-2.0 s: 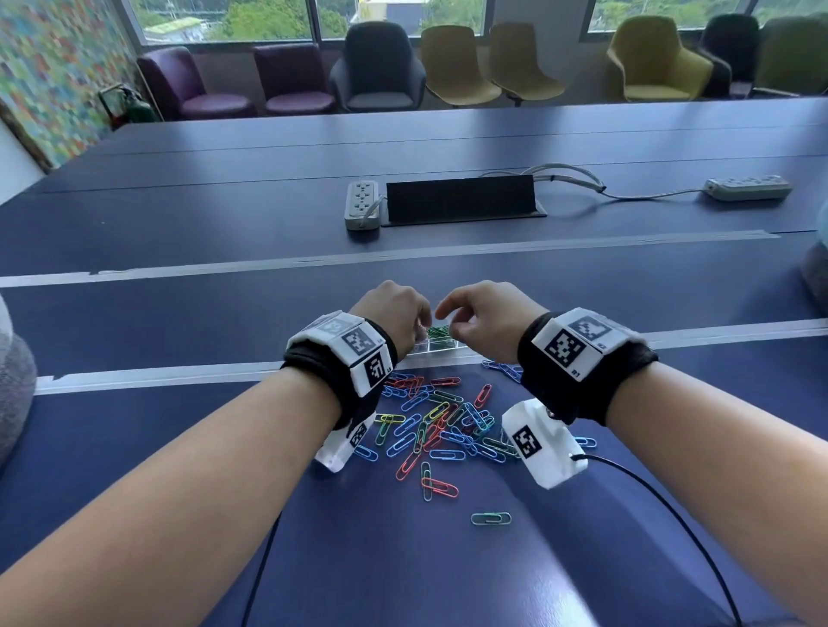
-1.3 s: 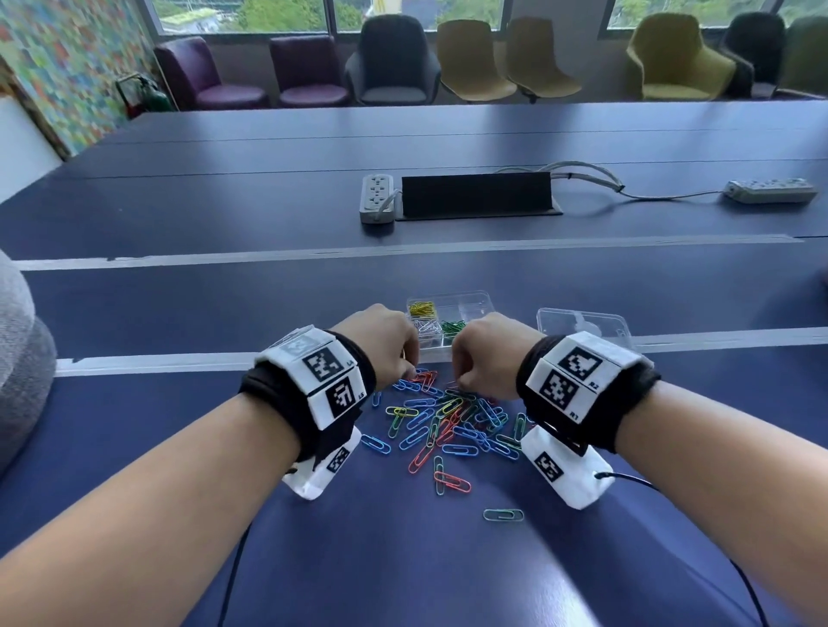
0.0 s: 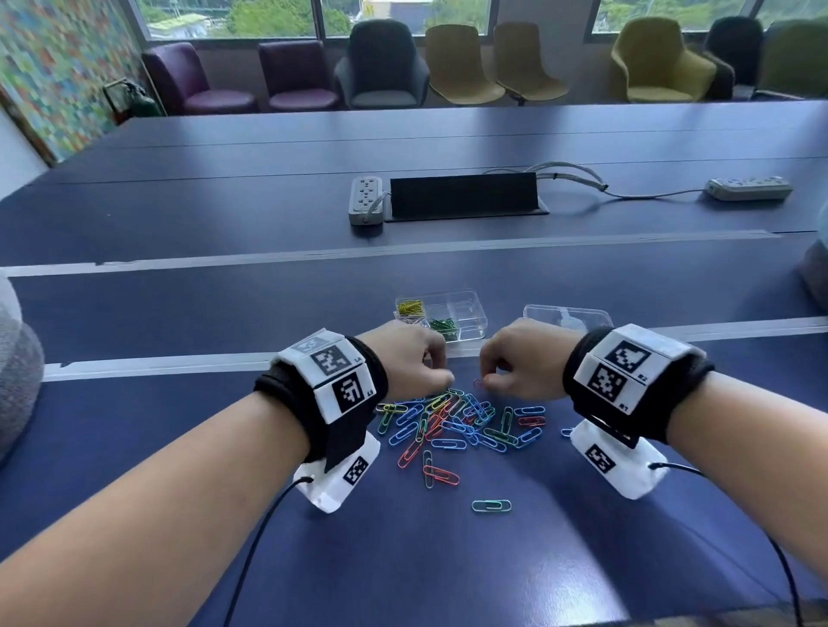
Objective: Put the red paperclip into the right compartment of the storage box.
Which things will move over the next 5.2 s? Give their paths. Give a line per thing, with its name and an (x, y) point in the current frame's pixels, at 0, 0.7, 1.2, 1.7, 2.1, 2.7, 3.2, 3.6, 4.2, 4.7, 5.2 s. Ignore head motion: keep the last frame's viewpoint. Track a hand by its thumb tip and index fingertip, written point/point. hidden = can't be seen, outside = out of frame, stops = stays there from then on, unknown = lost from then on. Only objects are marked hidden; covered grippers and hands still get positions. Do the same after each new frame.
left hand: (454, 371)/(442, 373) (436, 395)/(435, 385) (427, 369)/(427, 378) (425, 342)/(443, 349) (453, 285)/(459, 297) (447, 295)/(459, 292) (454, 300)/(461, 284) (465, 307)/(474, 298) (475, 292)/(484, 291) (419, 405)/(427, 410) (429, 411)/(438, 414)
right hand: (474, 375)/(480, 381) (556, 393)/(536, 407) (519, 414)/(544, 412) (516, 396)/(534, 398) (490, 307)/(475, 310) (467, 317)/(460, 305) (464, 294)/(454, 273) (488, 291)/(486, 260) (508, 307)/(479, 312) (439, 389)/(430, 400) (447, 387)/(446, 395)

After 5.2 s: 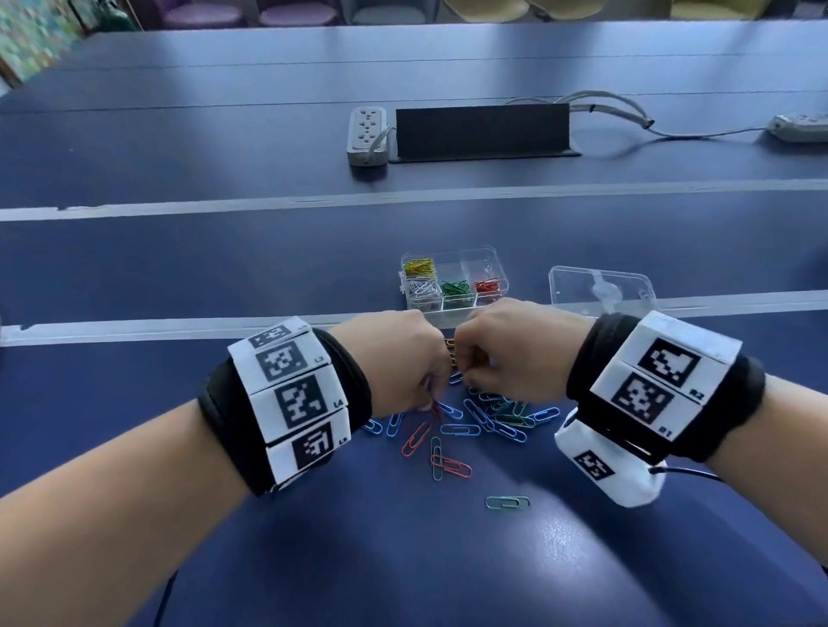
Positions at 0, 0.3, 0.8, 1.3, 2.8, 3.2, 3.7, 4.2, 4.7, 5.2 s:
red paperclip: (452, 465) (452, 465) (452, 465) (452, 465) (452, 465) (452, 465) (446, 467) (491, 276) hidden hidden
red paperclip: (436, 411) (439, 391) hidden hidden hidden hidden hidden hidden hidden hidden
red paperclip: hidden hidden hidden hidden (401, 343) (401, 343) (401, 343) (406, 335) (422, 317) hidden
left hand: (439, 393)/(449, 395) (424, 381)/(434, 385) (417, 385)/(409, 387) (426, 411)/(423, 411) (378, 337)/(369, 360) (368, 307)/(386, 319) (402, 339)/(400, 341) (407, 336)/(398, 334) (420, 310)/(417, 313) (431, 335)/(416, 328)
right hand: (461, 365)/(458, 372) (485, 346)/(460, 347) (480, 384)/(488, 389) (477, 394)/(458, 391) (470, 356)/(506, 369) (492, 420)/(460, 418) (445, 460)/(461, 454) (498, 270)/(502, 276) (477, 268)/(456, 258) (454, 304)/(439, 294)

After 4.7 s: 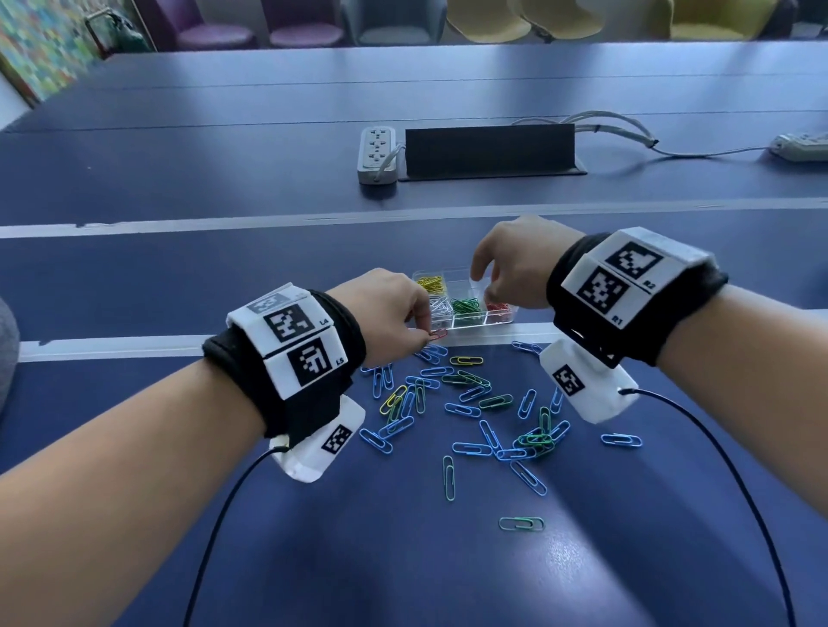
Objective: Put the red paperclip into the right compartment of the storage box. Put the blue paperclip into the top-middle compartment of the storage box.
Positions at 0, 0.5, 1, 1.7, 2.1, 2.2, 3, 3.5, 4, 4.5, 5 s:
blue paperclip: hidden hidden (528, 353) (528, 353) (528, 353) (528, 353) (528, 353) (515, 343) (515, 335) hidden hidden
left hand: (431, 329)/(428, 331) (443, 353)/(428, 347) (498, 282)/(489, 287) (510, 292)/(525, 288) (533, 327)/(528, 326) (526, 341)/(514, 340) (377, 351)/(382, 336) (358, 339)/(361, 349) (385, 364)/(389, 347) (384, 358)/(384, 349) (375, 352)/(387, 351)
right hand: (487, 287)/(466, 277) (466, 323)/(450, 312) (549, 356)/(547, 357) (562, 346)/(547, 329) (568, 333)/(544, 322) (567, 332)/(539, 329) (543, 333)/(540, 327) (511, 341)/(521, 336) (518, 331)/(531, 330) (482, 330)/(478, 342) (424, 352)/(447, 357)

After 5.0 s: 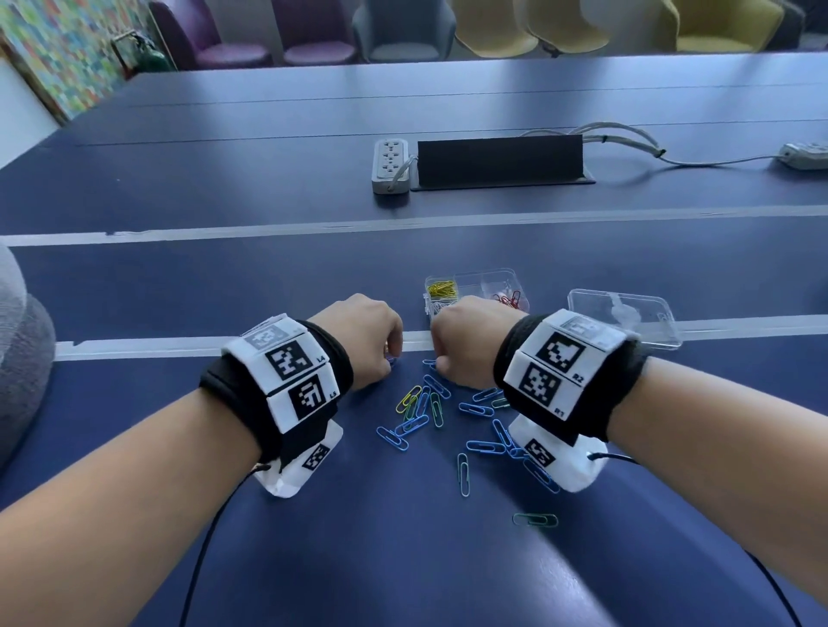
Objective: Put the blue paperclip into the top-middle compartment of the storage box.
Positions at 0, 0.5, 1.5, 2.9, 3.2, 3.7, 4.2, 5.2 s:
left hand: (392, 353)/(403, 353) (397, 331)/(391, 347) (459, 254)/(475, 259) (444, 383)/(443, 374) (439, 396)/(442, 385) (410, 357)/(430, 362) (431, 424)/(415, 401) (407, 361)/(418, 385)
right hand: (439, 353)/(461, 357) (438, 322)/(469, 337) (496, 258)/(475, 266) (532, 415)/(524, 408) (526, 381)/(506, 384) (445, 357)/(446, 362) (444, 374)/(455, 378) (489, 339)/(463, 353)

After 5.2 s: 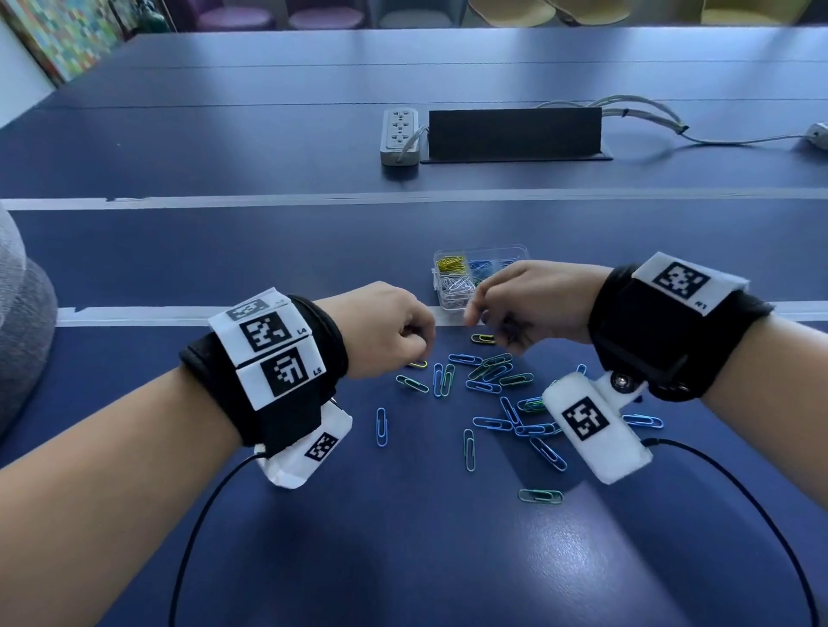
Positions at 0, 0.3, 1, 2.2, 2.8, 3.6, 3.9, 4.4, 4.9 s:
blue paperclip: (437, 379) (437, 379) (437, 379) (432, 337) hidden hidden hidden hidden hidden
left hand: (414, 335)/(425, 359) (442, 340)/(405, 353) (450, 368)/(455, 358) (442, 363)/(428, 350) (429, 334)/(420, 339) (436, 292)/(425, 308) (479, 222)/(478, 228) (491, 237)/(493, 239) (500, 238)/(511, 223)
right hand: (498, 316)/(472, 329) (450, 334)/(497, 342) (465, 309)/(495, 335) (469, 324)/(512, 348) (524, 255)/(519, 286) (510, 261)/(494, 256) (504, 256)/(479, 244) (518, 235)/(487, 222) (518, 240)/(496, 218)

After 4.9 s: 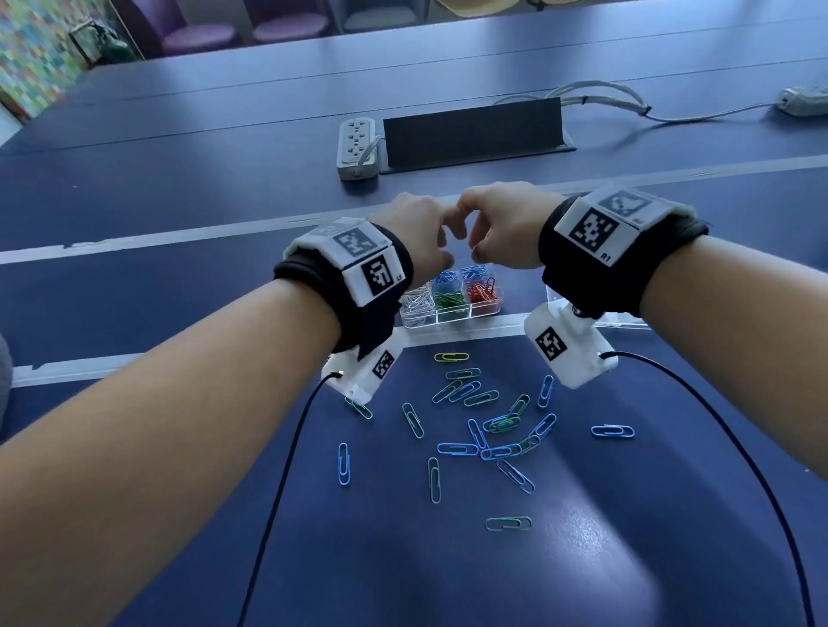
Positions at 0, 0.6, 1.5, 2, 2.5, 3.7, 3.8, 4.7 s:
yellow paperclip: (381, 356) (381, 356) (403, 271) (417, 279) hidden hidden hidden hidden
green paperclip: (360, 408) (360, 408) (360, 408) (360, 408) (360, 408) (359, 395) (355, 383) (351, 352)
left hand: (455, 251)/(466, 233) (380, 360)/(400, 340) (398, 255)/(409, 256) (403, 273)/(420, 274) (413, 266)/(428, 274) (360, 394)/(362, 392) (354, 384)/(369, 374) (348, 351)/(342, 348)
right hand: (475, 250)/(451, 229) (435, 359)/(438, 362) (407, 271)/(406, 267) (420, 260)/(405, 240) (430, 253)/(408, 234) (440, 349)/(422, 361) (432, 353)/(421, 359) (395, 395)/(401, 398)

